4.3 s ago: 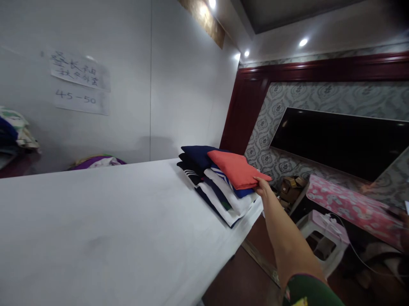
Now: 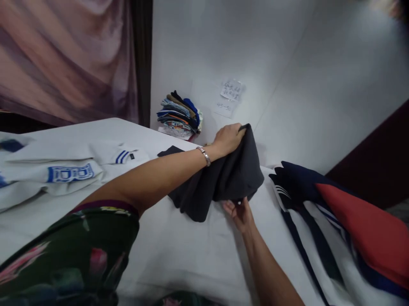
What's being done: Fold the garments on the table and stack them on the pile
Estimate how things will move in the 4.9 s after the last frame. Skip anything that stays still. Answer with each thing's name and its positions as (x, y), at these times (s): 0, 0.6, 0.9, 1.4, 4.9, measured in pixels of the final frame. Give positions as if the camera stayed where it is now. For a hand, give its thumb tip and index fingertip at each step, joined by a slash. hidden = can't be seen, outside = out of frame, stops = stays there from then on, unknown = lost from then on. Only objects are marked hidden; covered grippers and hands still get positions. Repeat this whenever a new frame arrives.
dark gray jacket: (220, 177) (212, 202) (217, 213) (218, 214) hidden
right hand: (242, 192)/(233, 191) (279, 213)/(269, 213) (273, 217)/(265, 211) (272, 221)/(272, 207) unknown

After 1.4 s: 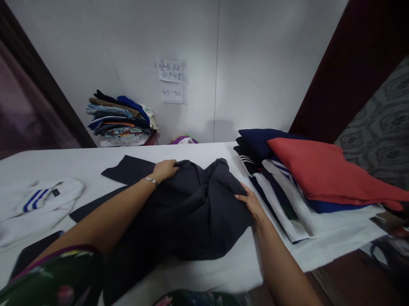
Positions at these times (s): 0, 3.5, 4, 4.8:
dark gray jacket: (182, 212) hidden hidden (174, 220)

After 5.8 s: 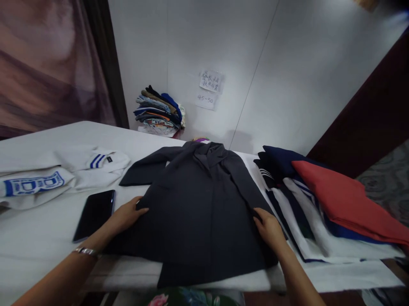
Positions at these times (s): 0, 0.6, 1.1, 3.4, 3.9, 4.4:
dark gray jacket: (198, 211) (183, 208) (184, 202) (184, 199) (183, 203) (187, 204)
left hand: (147, 207)/(144, 198) (145, 200)/(144, 199) (141, 205)/(145, 202) (185, 213)/(188, 199) (182, 197)/(182, 186) unknown
right hand: (256, 217)/(251, 209) (203, 173)/(212, 166) (193, 161)/(194, 159) (208, 149)/(208, 151) (210, 143)/(209, 145) (222, 170)/(222, 166)

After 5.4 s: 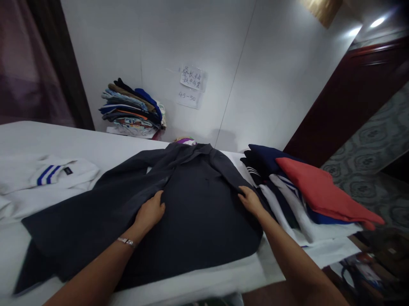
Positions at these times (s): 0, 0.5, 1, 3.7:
dark gray jacket: (176, 211) (176, 211) (179, 213) (212, 199)
left hand: (162, 203)/(161, 193) (165, 203)/(163, 194) (169, 204)/(166, 194) (245, 157)/(243, 153)
right hand: (241, 195)/(238, 187) (250, 187)/(247, 183) (240, 191)/(239, 191) (266, 222)/(263, 226)

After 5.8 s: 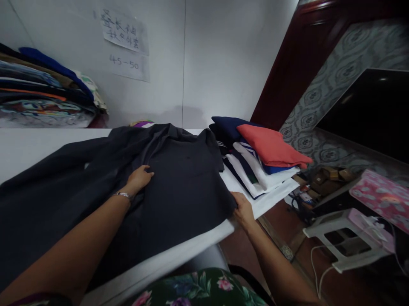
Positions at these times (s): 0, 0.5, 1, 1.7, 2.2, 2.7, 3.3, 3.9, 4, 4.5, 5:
dark gray jacket: (153, 196) (154, 191) (154, 198) (146, 203) (149, 198) (148, 192) (142, 192) (137, 189) (138, 188) (154, 194) (141, 197)
right hand: (236, 207)/(229, 193) (246, 213)/(237, 196) (220, 180)/(222, 174) (203, 193)/(198, 184) (204, 184)/(202, 176) (217, 147)/(216, 148) (228, 114)/(226, 114) (201, 147)/(195, 141) (201, 154)/(195, 143) (224, 187)/(222, 184) (184, 196)/(180, 183)

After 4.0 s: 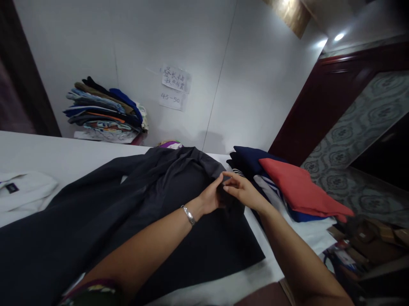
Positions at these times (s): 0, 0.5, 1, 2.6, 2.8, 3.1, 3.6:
dark gray jacket: (166, 212) (175, 220) (163, 220) (150, 220) (152, 220) (149, 219) (149, 223)
left hand: (223, 175)/(232, 190) (227, 154)/(225, 156) (185, 119)/(186, 122) (187, 240)/(187, 241) unknown
right hand: (226, 187)/(221, 174) (243, 226)/(240, 220) (202, 228)/(199, 212) (210, 176)/(208, 180) (204, 181)/(204, 179) (202, 174)/(207, 168) (192, 176)/(197, 172)

